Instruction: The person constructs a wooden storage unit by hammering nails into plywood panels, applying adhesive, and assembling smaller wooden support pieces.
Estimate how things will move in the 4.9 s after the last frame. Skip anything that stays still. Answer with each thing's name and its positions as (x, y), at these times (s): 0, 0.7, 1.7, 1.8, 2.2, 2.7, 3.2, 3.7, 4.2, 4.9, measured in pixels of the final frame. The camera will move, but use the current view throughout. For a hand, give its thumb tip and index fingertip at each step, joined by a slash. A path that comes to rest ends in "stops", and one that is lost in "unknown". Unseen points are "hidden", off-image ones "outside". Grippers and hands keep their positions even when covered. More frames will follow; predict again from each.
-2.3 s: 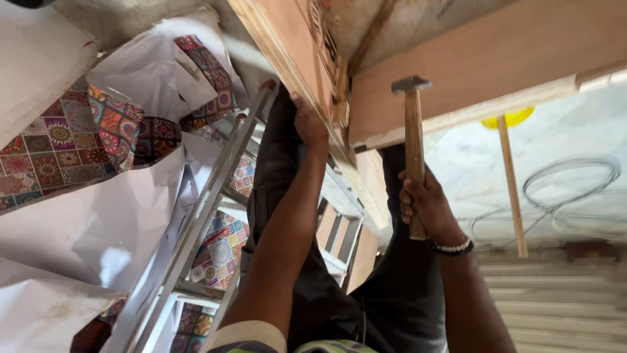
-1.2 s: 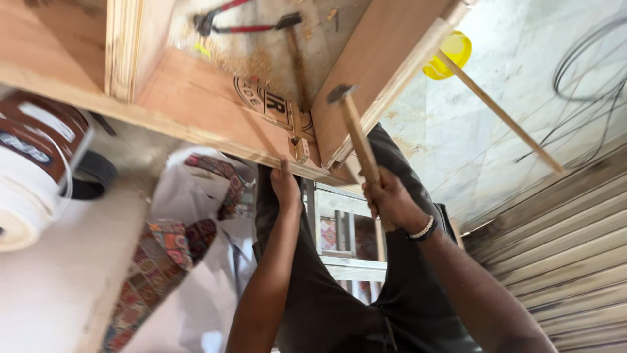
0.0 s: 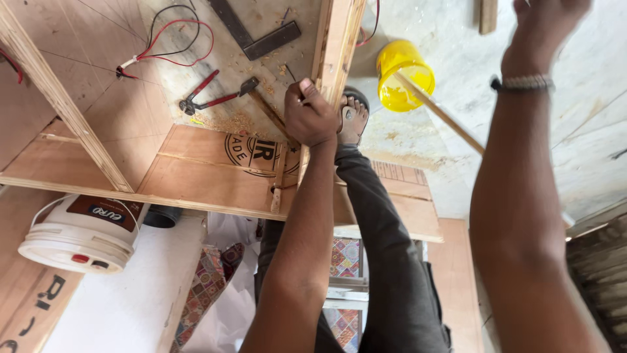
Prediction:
short plywood strip: hidden hidden hidden hidden (264, 175) (274, 162) (282, 159) (280, 156) (276, 158) (275, 159)
left hand: (304, 78)/(310, 84) (309, 80)/(313, 85) (285, 126)/(281, 121) (238, 167)/(225, 161) (154, 200)/(158, 194) (138, 204)/(147, 194) stops
right hand: outside (488, 321)/(524, 304) unknown

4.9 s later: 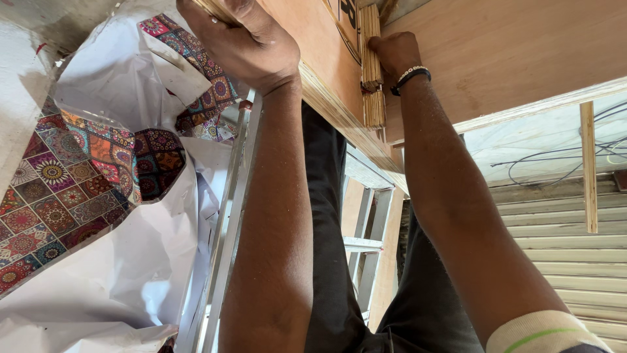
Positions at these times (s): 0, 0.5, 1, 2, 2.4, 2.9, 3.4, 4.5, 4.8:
short plywood strip: (372, 46) (372, 45) (365, 50) (482, 79) (498, 147) (483, 142) (539, 159) hidden hidden
long wooden glue stick: (590, 167) (590, 167) (590, 167) (590, 167) (590, 167) (569, 140) (563, 229) hidden hidden
left hand: (231, 1)/outside outside outside (488, 128)/(475, 93) (528, 138)/(509, 131) (508, 125)/(488, 121) (589, 138)/(578, 106) unknown
right hand: (371, 42)/(376, 52) (371, 40)/(377, 49) (364, 44)/(370, 54) (501, 145)/(509, 131) (551, 107)/(580, 91) (509, 154)/(509, 136) (520, 219)/(496, 211) unknown

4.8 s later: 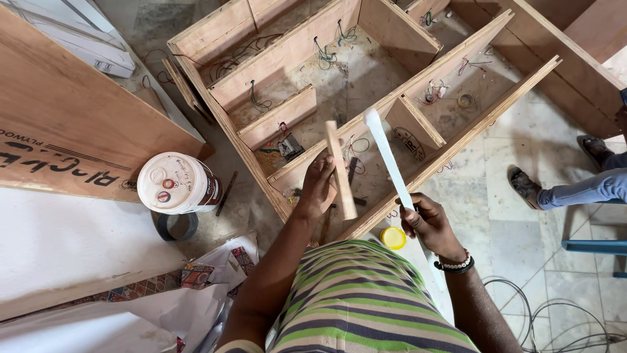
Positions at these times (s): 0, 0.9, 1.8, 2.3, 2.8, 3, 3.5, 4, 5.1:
short plywood strip: (341, 170) (337, 170) (339, 158) (335, 147) (326, 143) (322, 145) (335, 159) (339, 171) (346, 191)
long wooden glue stick: (400, 186) (395, 181) (415, 209) (417, 216) (415, 224) (414, 227) (415, 218) (417, 216) (459, 207)
left hand: (329, 158)/(337, 148) (329, 153)/(337, 157) (331, 146)/(337, 146) (324, 134)/(334, 136) (315, 129)/(329, 137) (309, 132)/(323, 136) (324, 143)/(340, 151) (326, 157)/(338, 165) (339, 176)/(350, 179)
right hand: (408, 212)/(398, 207) (404, 200)/(401, 189) (409, 215)/(409, 199) (410, 223)/(412, 206) (410, 232)/(411, 215) (410, 237)/(410, 221) (408, 229)/(411, 212) (411, 225)/(414, 210) (458, 227)/(450, 221)

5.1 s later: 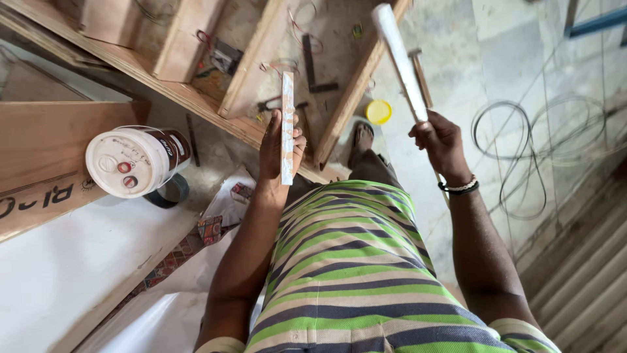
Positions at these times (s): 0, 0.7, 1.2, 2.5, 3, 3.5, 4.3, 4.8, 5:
short plywood strip: (287, 128) (318, 147) (305, 135) (309, 148) (308, 142) (306, 138) (294, 132) (292, 126) (285, 121)
long wooden glue stick: (415, 103) (355, 112) (357, 132) (370, 118) (372, 104) (355, 137) (360, 126) (358, 150) (359, 151)
left hand: (273, 115)/(287, 113) (313, 128)/(317, 123) (294, 122)/(302, 116) (302, 128)/(309, 129) (299, 129)/(303, 130) (298, 127)/(301, 126) (280, 117)/(288, 114) (280, 117)/(285, 109) (272, 112)/(280, 106)
right hand: (421, 124)/(412, 118) (369, 130)/(358, 123) (362, 148)/(362, 132) (372, 130)/(375, 112) (373, 122)/(379, 105) (358, 150)/(357, 128) (370, 143)/(368, 125) (363, 160)/(360, 143) (361, 163)/(360, 145)

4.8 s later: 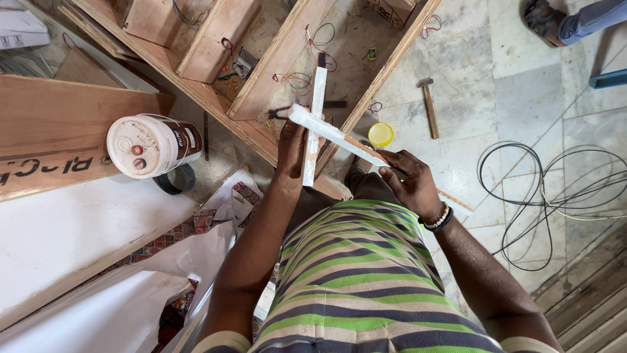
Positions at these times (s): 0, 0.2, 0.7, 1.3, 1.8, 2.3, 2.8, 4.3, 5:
short plywood strip: (315, 127) (308, 123) (306, 122) (290, 114) (279, 111) (284, 113) (307, 126) (300, 126) (295, 110)
long wooden glue stick: (377, 159) (378, 160) (385, 149) (382, 182) (383, 187) (383, 180) (374, 160) (382, 128) (367, 144)
left hand: (304, 118)/(309, 111) (297, 112)/(305, 107) (294, 109)/(301, 105) (277, 101)/(285, 102) (264, 98)/(274, 100) (269, 100)/(279, 100) (294, 121)/(296, 112) (289, 113)/(296, 111) (282, 98)/(290, 96)
right hand: (380, 170)/(380, 152) (379, 172)/(379, 154) (386, 158)/(386, 142) (381, 190)/(378, 174) (384, 197)/(378, 179) (387, 189)/(384, 173) (377, 169)/(377, 153) (383, 140)/(385, 124) (369, 157)/(369, 139)

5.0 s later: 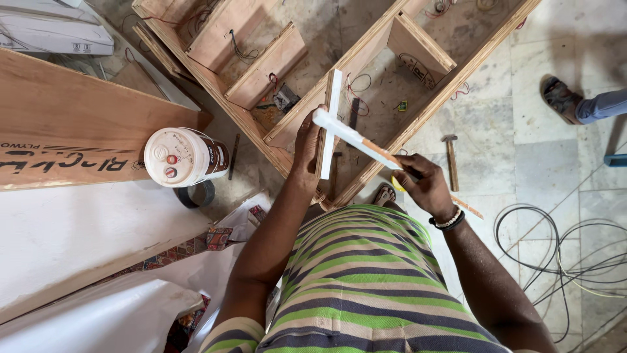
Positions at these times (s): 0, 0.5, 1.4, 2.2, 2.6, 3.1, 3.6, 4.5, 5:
short plywood strip: (330, 125) (322, 122) (336, 134) (347, 137) (353, 143) (354, 140) (362, 147) (353, 124) (352, 123)
long wooden glue stick: (394, 164) (378, 172) (390, 137) (422, 146) (415, 151) (405, 128) (388, 133) (384, 160) (387, 168)
left hand: (321, 112)/(328, 112) (310, 108)/(319, 112) (324, 118)/(336, 118) (338, 120)/(347, 124) (347, 127)/(354, 128) (344, 125)/(360, 124) (353, 128)/(363, 126) (341, 116)/(348, 105) (334, 112)/(346, 106)
right hand: (394, 176)/(396, 160) (384, 185)/(380, 171) (393, 154)/(393, 143) (417, 152)/(424, 139) (412, 158)/(418, 143) (413, 154)/(405, 145) (401, 156)/(389, 154) (396, 178)/(385, 181) (392, 184)/(389, 174)

